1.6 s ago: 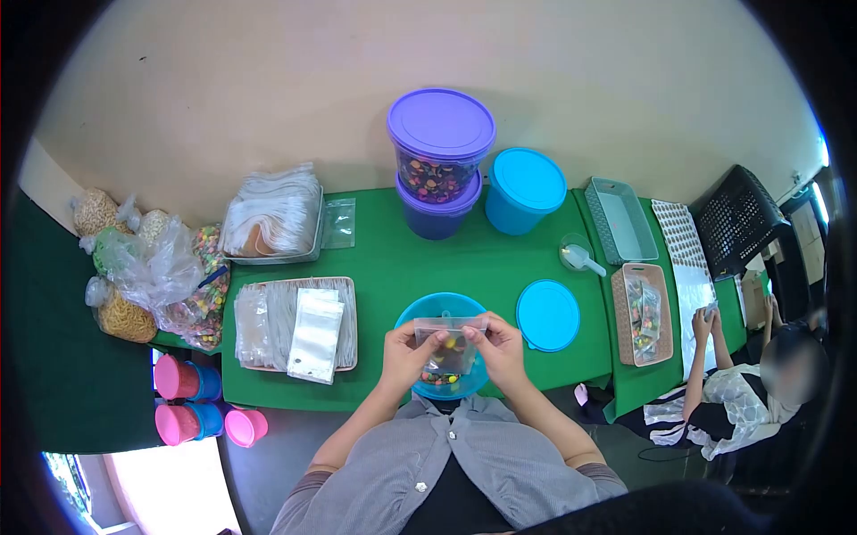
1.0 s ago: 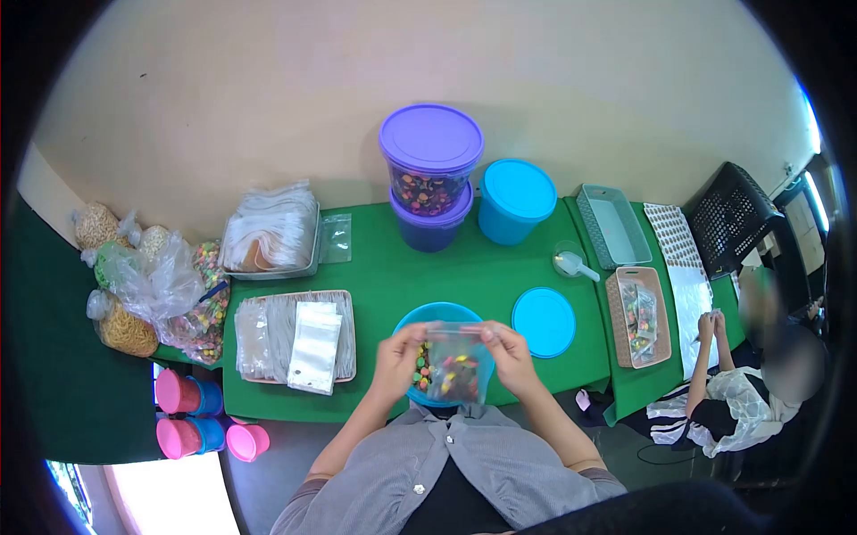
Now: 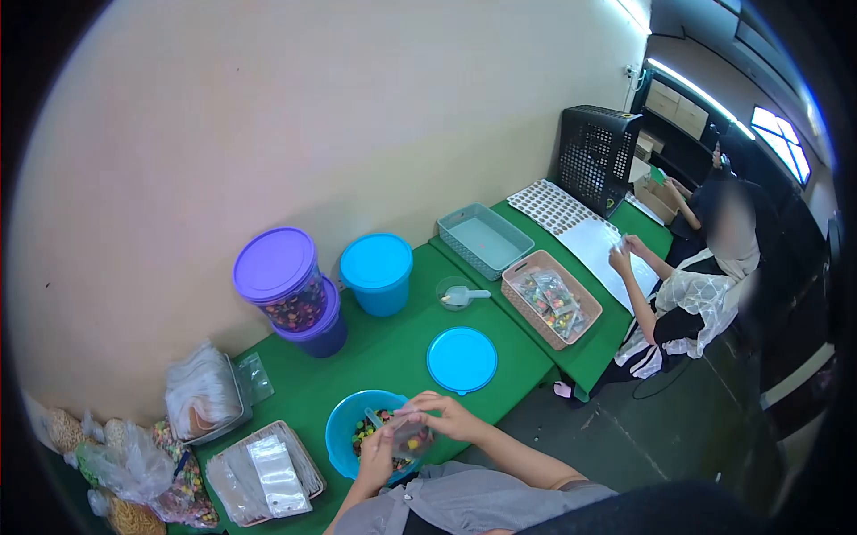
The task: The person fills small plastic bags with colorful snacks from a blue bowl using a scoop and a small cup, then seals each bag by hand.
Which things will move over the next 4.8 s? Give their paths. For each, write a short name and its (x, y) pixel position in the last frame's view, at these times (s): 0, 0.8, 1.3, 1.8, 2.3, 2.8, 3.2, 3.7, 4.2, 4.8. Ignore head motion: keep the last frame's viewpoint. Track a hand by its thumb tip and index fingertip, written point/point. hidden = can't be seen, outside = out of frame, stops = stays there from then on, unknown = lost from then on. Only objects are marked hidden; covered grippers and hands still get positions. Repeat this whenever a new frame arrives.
blue plastic bowl of snacks: (372, 435) (377, 435) (383, 385) stops
small clear zip bag: (410, 435) (551, 302) (551, 302) hidden hidden hidden hidden hidden hidden hidden
small clear zip bag: hidden hidden hidden hidden (270, 475) (265, 481) (399, 391) (414, 407) (428, 422) (409, 417)
left hand: (392, 431)/(402, 413) (339, 447)/(335, 440) (341, 398)/(340, 394) (303, 451)/(285, 443) (295, 489)/(290, 479) (280, 481)/(275, 475) (403, 417)/(377, 409) (426, 417)/(406, 410) (463, 426)/(451, 379) (442, 408)/(408, 397)
right hand: (411, 426)/(399, 411) (532, 332)/(535, 321) (467, 364)/(464, 357) (443, 348)/(439, 341) (387, 386)/(376, 379) (425, 359)/(420, 339) (425, 396)/(411, 391) (447, 388)/(436, 376) (456, 423)/(439, 400) (446, 432)/(409, 386)

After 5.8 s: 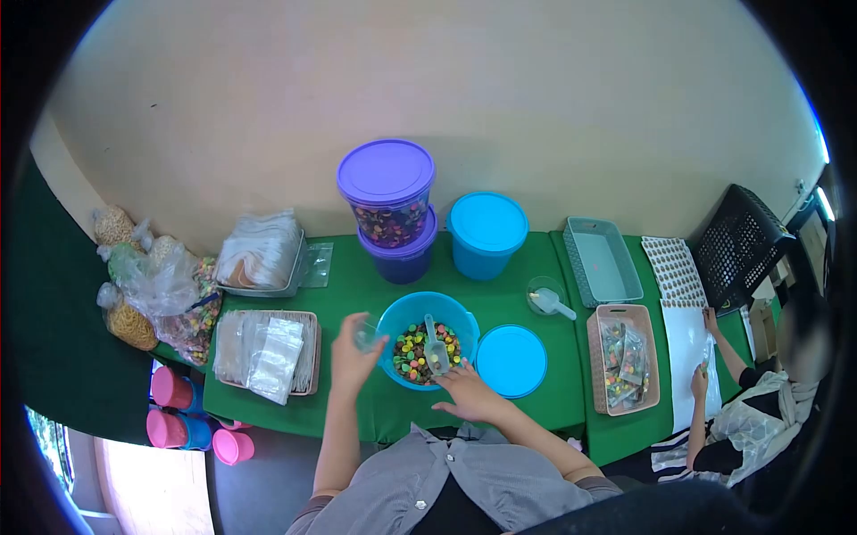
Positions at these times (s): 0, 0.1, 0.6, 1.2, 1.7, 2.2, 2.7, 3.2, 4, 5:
blue plastic bowl of snacks: (427, 340) (429, 339) (458, 361) (462, 368) (458, 358) (451, 356) (447, 351) (440, 351) stops
clear plastic scoop: (434, 348) (434, 348) (450, 355) (468, 344) (441, 372) (450, 346) (458, 332) (459, 330) (482, 332) (473, 341)
small clear zip bag: (366, 336) (383, 344) (413, 365) (425, 374) (407, 367) (402, 364) (397, 359) (381, 353) (440, 340) (442, 349)
left hand: (384, 341)/(364, 316) (395, 352)/(379, 329) (416, 366)/(409, 345) (425, 371)/(420, 352) (417, 368)/(406, 348) (410, 364)/(399, 345) (405, 360)/(394, 342) (394, 355)/(376, 337) (461, 354)/(445, 318) (455, 362)/(452, 332)
right hand: (437, 407)/(436, 379) (439, 404)/(435, 380) (453, 357)/(442, 340) (470, 349)/(472, 347) (439, 370)/(440, 377) (459, 338)/(453, 343) (476, 332)/(468, 335) (490, 329)/(479, 341) (516, 328)/(505, 345) (492, 332)/(489, 347)

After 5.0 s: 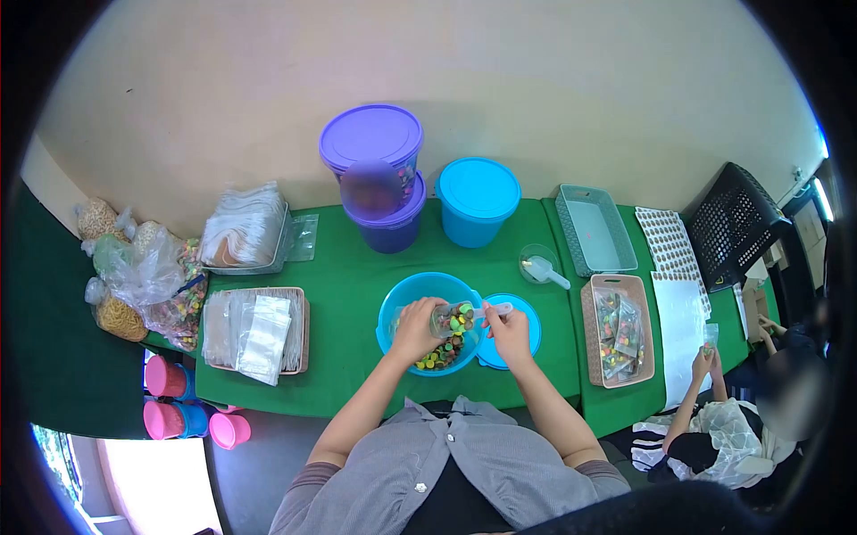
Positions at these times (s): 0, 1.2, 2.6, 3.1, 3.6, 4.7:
clear plastic scoop: (466, 316) (456, 321) (447, 316) stops
small clear zip bag: (434, 322) (407, 325) (462, 393) (477, 356) (484, 384) (538, 291)
left hand: (447, 336)/(443, 305) (413, 305)/(392, 288) (444, 357)/(453, 353) (460, 354)/(468, 326) (463, 348)/(479, 340) (463, 324)/(462, 310)
right hand: (485, 306)/(482, 321) (463, 324)/(470, 323) (478, 357)/(465, 359) (482, 360)/(479, 330) (487, 347)/(483, 341) (544, 327)/(544, 316)

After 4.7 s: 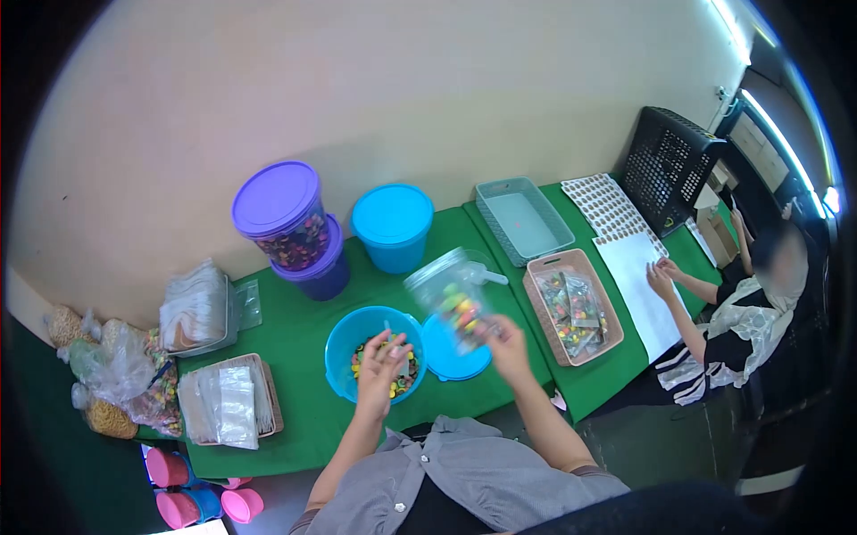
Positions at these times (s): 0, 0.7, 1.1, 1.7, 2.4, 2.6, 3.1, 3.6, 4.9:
clear plastic scoop: (391, 341) (391, 341) (391, 341) (391, 341) (391, 341) (391, 341) (391, 341) (391, 341) (398, 360)
small clear zip bag: (455, 298) (562, 303) (560, 311) stops
small clear zip bag: hidden (236, 405) (236, 405) (231, 406) (367, 381) (363, 373) (343, 382) (375, 383) (330, 386)
left hand: (394, 350)/(391, 336) (262, 405)/(240, 393) (255, 424)/(240, 406) (247, 423)/(244, 423) (357, 397)/(344, 371) (359, 381)/(345, 366) (379, 388)/(363, 356) (385, 396)/(366, 370) (345, 378)/(329, 362)
right hand: (479, 330)/(477, 319) (530, 315)/(546, 292) (386, 354)/(379, 331) (372, 354)/(361, 345) (381, 369)/(380, 337) (381, 371)/(381, 340) (380, 384)/(375, 369) (390, 370)/(394, 369) (394, 349)/(390, 341)

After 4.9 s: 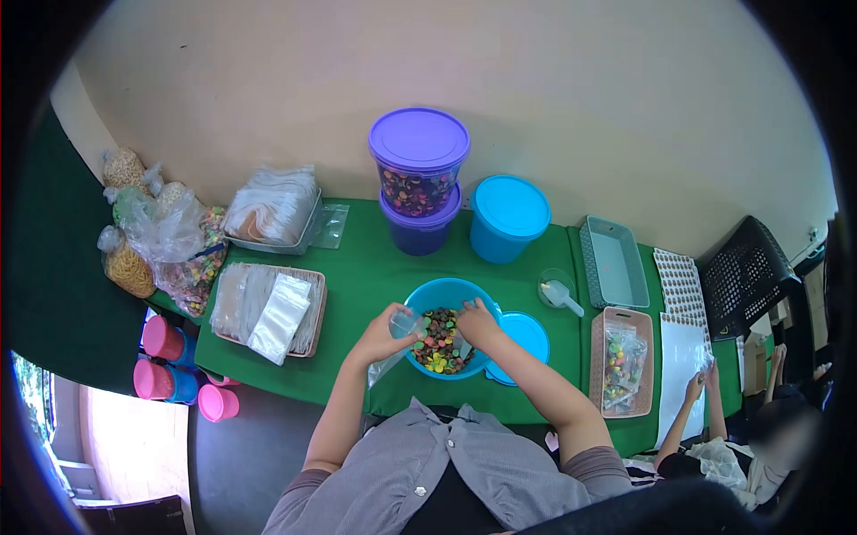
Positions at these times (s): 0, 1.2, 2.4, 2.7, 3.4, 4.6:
blue plastic bowl of snacks: (453, 328) (461, 346) (451, 334) stops
clear plastic scoop: (463, 341) (436, 349) (511, 299) (501, 322) (496, 305) (443, 355)
small clear zip bag: (396, 338) (410, 351) (441, 310) (463, 326) (461, 323) (380, 309)
left hand: (419, 337)/(408, 316) (436, 357)/(425, 335) (466, 325)/(444, 288) (472, 345)/(465, 303) (471, 342)/(461, 300) (397, 309)/(370, 274)
right hand: (463, 329)/(461, 320) (444, 345)/(437, 350) (535, 303)/(534, 308) (522, 322)/(528, 320) (530, 295)/(532, 279) (445, 344)/(442, 344)

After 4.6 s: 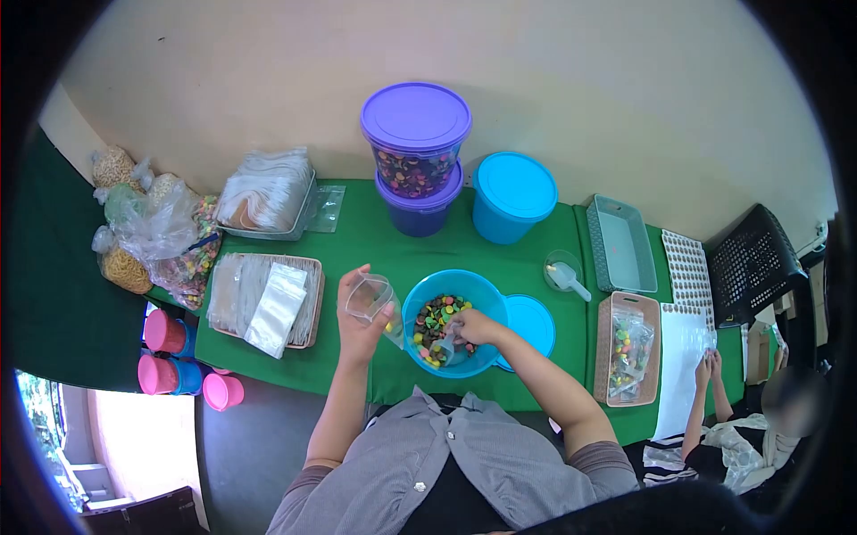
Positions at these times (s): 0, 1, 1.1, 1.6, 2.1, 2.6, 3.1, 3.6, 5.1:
clear plastic scoop: (446, 342) (493, 299) (513, 293) (499, 330) (460, 345) stops
small clear zip bag: (376, 306) (390, 307) (419, 306) (467, 327) (412, 307) (441, 335) (466, 358) (500, 346) (635, 353)
left hand: (394, 306)/(365, 267) (411, 314)/(383, 269) (442, 321)/(418, 272) (482, 350)/(478, 298) (381, 281)/(394, 262) (431, 309)/(434, 300) (459, 336)/(462, 332) (465, 360)/(470, 327) (507, 330)/(513, 314)
right hand: (448, 331)/(444, 332) (555, 298)/(533, 293) (584, 298)/(560, 290) (528, 360)/(536, 338) (472, 337)/(468, 334) (468, 318)/(465, 309) (476, 341)/(477, 341) (518, 372)/(522, 350) (631, 371)/(645, 367)

